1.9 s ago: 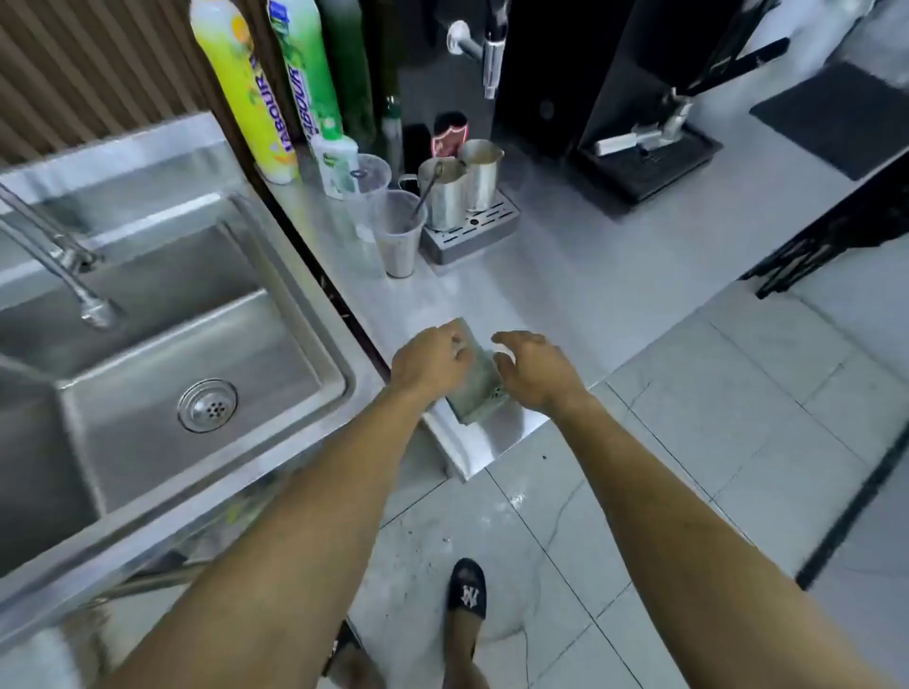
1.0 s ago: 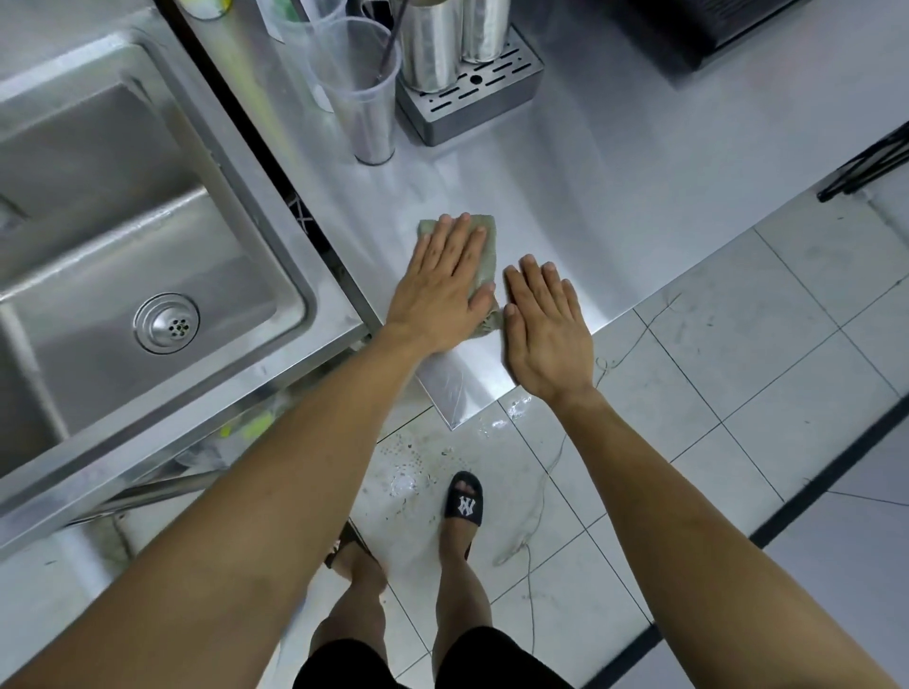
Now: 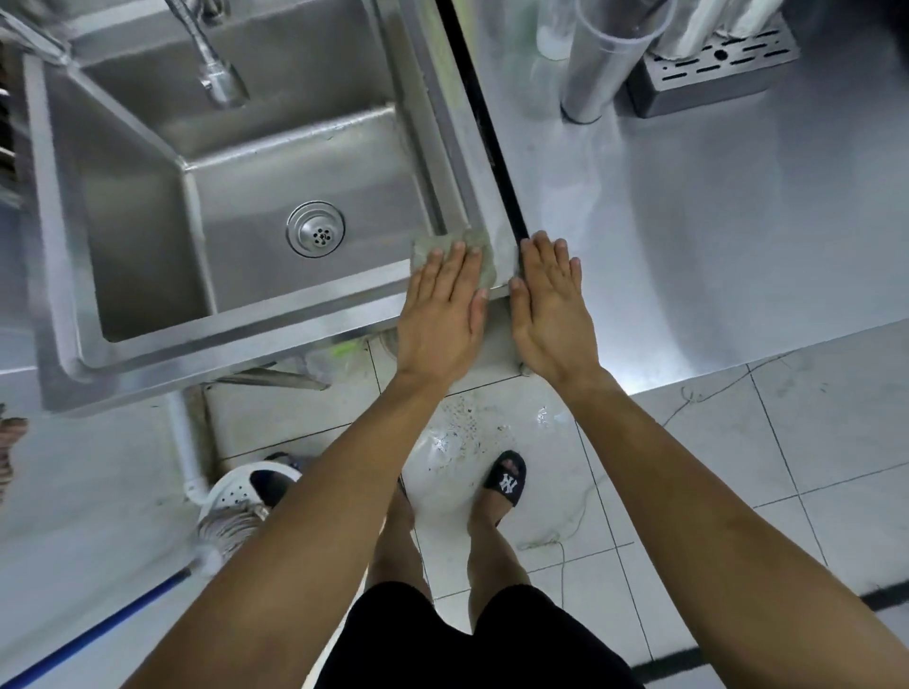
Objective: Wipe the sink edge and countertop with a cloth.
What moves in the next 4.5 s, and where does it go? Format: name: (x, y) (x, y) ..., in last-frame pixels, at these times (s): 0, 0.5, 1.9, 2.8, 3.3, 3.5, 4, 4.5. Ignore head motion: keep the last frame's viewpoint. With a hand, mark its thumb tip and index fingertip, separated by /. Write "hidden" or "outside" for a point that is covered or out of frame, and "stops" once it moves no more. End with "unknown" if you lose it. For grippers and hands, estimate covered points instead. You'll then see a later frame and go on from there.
gray-green cloth: (452, 261) (397, 270) (296, 302) (181, 334) (100, 359) (71, 317) (68, 331) (61, 321)
left hand: (476, 291)/(468, 255) (422, 291)/(416, 256) (308, 324)/(312, 278) (191, 357)/(194, 317) (103, 398)/(129, 351) (78, 349)/(107, 306) (80, 357)/(100, 315) (73, 347)/(83, 302)
right hand: (522, 279)/(532, 240) (441, 294)/(443, 254) (396, 281)/(401, 249) (255, 308)/(268, 274) (164, 329)/(180, 296) (165, 334)/(180, 301) (155, 346)/(171, 310) (152, 382)/(130, 347)

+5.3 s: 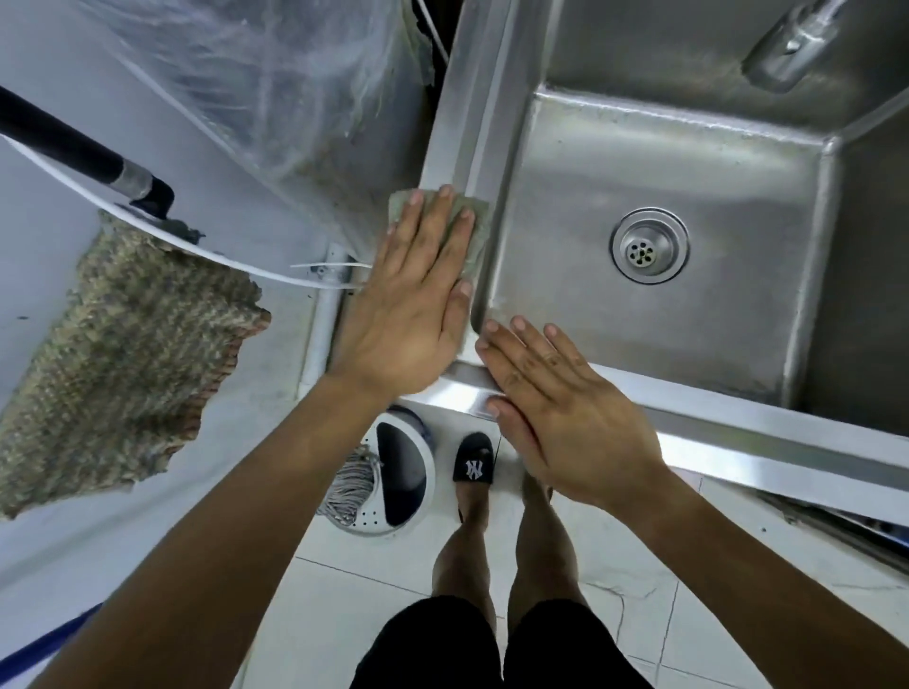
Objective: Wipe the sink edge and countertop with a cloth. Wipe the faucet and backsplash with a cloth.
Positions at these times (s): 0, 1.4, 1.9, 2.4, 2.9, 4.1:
gray-green cloth: (438, 232) (443, 223) (432, 215) (434, 182) (442, 126) outside
left hand: (460, 280)/(458, 212) (458, 267)/(458, 202) (457, 341)/(471, 306) (469, 313)/(455, 245) (465, 285)/(457, 220) (490, 143)/(475, 86)
right hand: (499, 397)/(492, 336) (522, 373)/(486, 341) (501, 214)/(464, 177) (442, 187)/(418, 134) (461, 145)/(432, 90) (485, 25)/outside

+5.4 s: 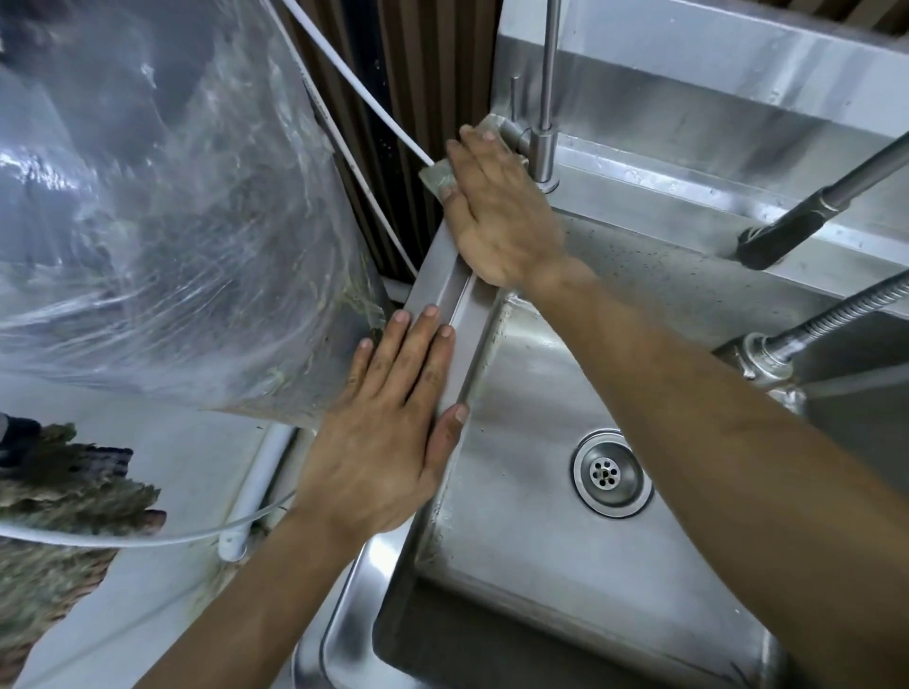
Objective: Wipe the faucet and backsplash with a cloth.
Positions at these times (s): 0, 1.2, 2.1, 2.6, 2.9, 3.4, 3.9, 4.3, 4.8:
gray-green cloth: (462, 168) (471, 165) outside (621, 32) (605, 55) (635, 35) (669, 12) outside (683, 28)
left hand: (451, 402)/(438, 331) (469, 363)/(456, 296) (500, 292)/(487, 252) (505, 266)/(502, 209) (510, 264)/(506, 202) stops
right hand: (450, 186)/(456, 141) (454, 185)/(458, 142) (773, 8)/outside (609, 120)/(598, 39) (602, 134)/(564, 80) unknown

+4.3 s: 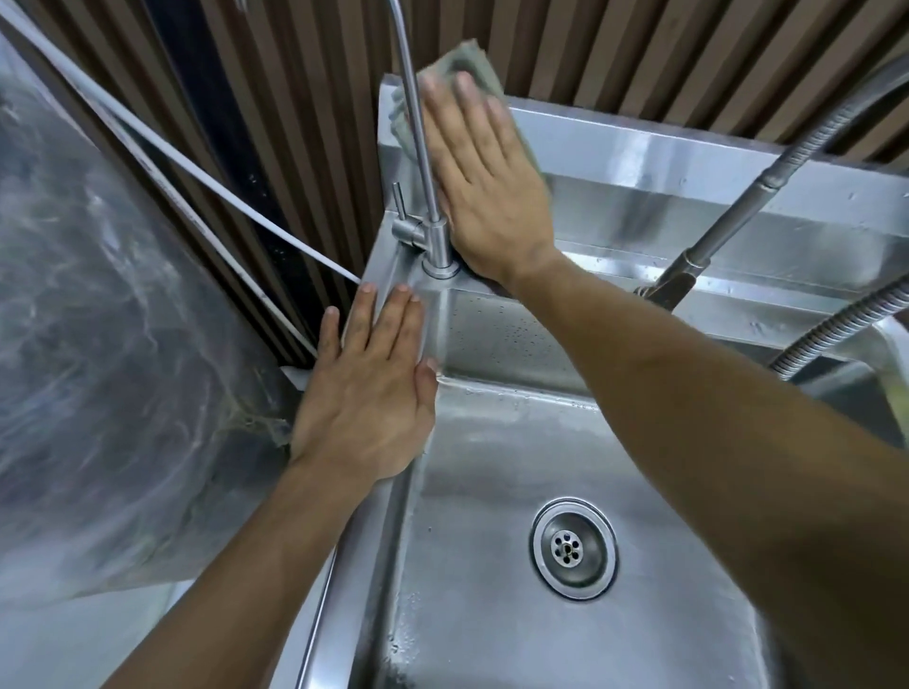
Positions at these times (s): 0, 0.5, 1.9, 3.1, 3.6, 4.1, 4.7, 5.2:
gray-green cloth: (457, 108) (539, 133) (512, 250) (415, 215) (447, 224) (383, 211) (490, 227) (511, 238)
left hand: (428, 353)/(412, 290) (427, 356)/(413, 289) (429, 355)/(413, 289) (450, 355)/(417, 281) (453, 357)/(416, 279) stops
right hand: (438, 167)/(431, 99) (504, 175)/(525, 103) (488, 298)/(497, 238) (441, 297)/(418, 204) (475, 323)/(445, 217) (433, 308)/(380, 203) (440, 345)/(454, 217) (458, 337)/(465, 234)

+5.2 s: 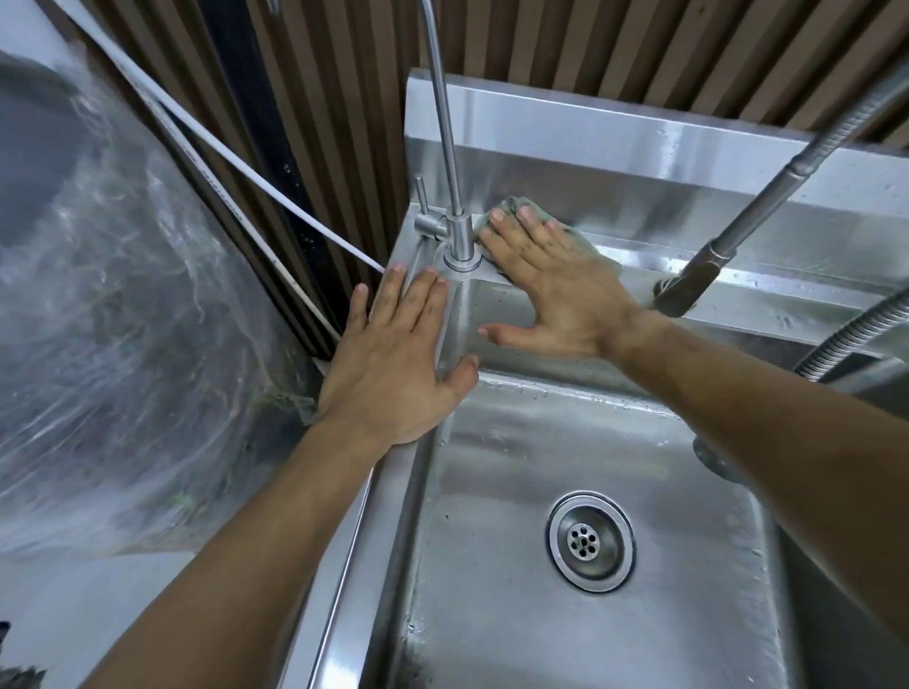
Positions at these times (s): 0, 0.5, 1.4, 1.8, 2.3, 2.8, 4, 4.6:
gray-green cloth: (533, 227) (547, 250) (555, 258) (537, 249) (612, 250) (645, 118) (650, 168) (541, 236)
left hand: (474, 349)/(440, 269) (458, 311)/(442, 270) (455, 307)/(438, 253) stops
right hand: (479, 325)/(487, 224) (485, 265)/(494, 217) (511, 259)/(537, 219) (499, 258)/(518, 218) (573, 263)/(622, 227) (638, 159)/(683, 103) (593, 200)/(601, 156) (487, 266)/(489, 243)

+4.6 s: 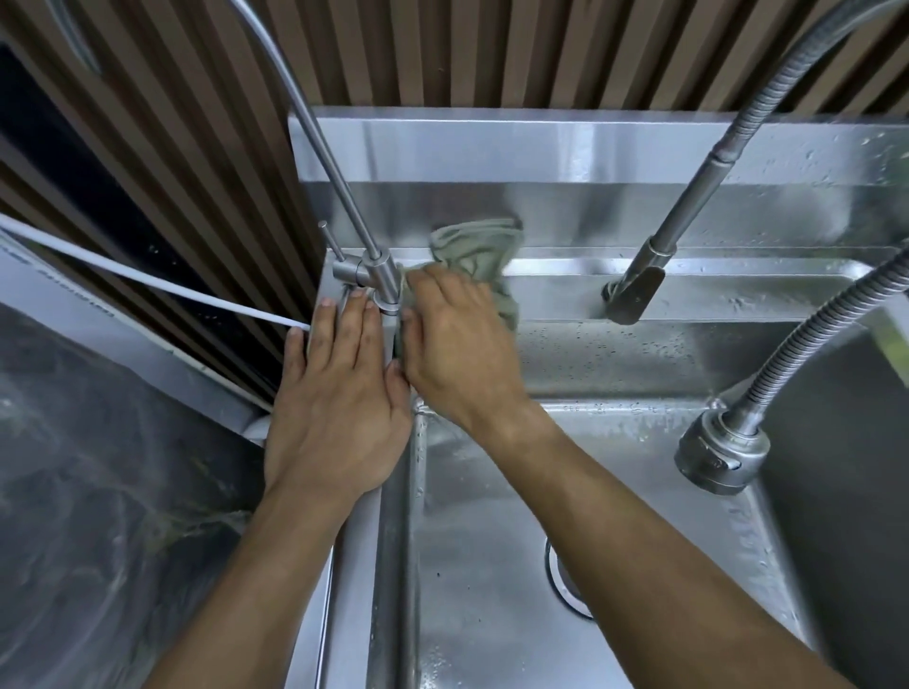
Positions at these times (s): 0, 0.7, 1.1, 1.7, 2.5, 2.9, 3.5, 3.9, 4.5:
gray-green cloth: (473, 263) (540, 273) (530, 274) (538, 267) (545, 275) (529, 318) (807, 161) (835, 153) (724, 152)
left hand: (394, 357)/(369, 298) (396, 359)/(370, 299) (392, 360)/(370, 297) (395, 360)/(366, 303) (397, 362)/(368, 303) (425, 365)/(417, 344) (578, 284)/(565, 207) (548, 271)/(537, 193) (551, 281)/(545, 206)
right hand: (420, 307)/(419, 279) (504, 282)/(522, 241) (499, 290)/(501, 253) (501, 284)/(540, 232) (529, 288)/(532, 265) (557, 318)/(545, 289) (780, 207)/(775, 150) (742, 201)/(794, 127) (670, 204)/(676, 126)

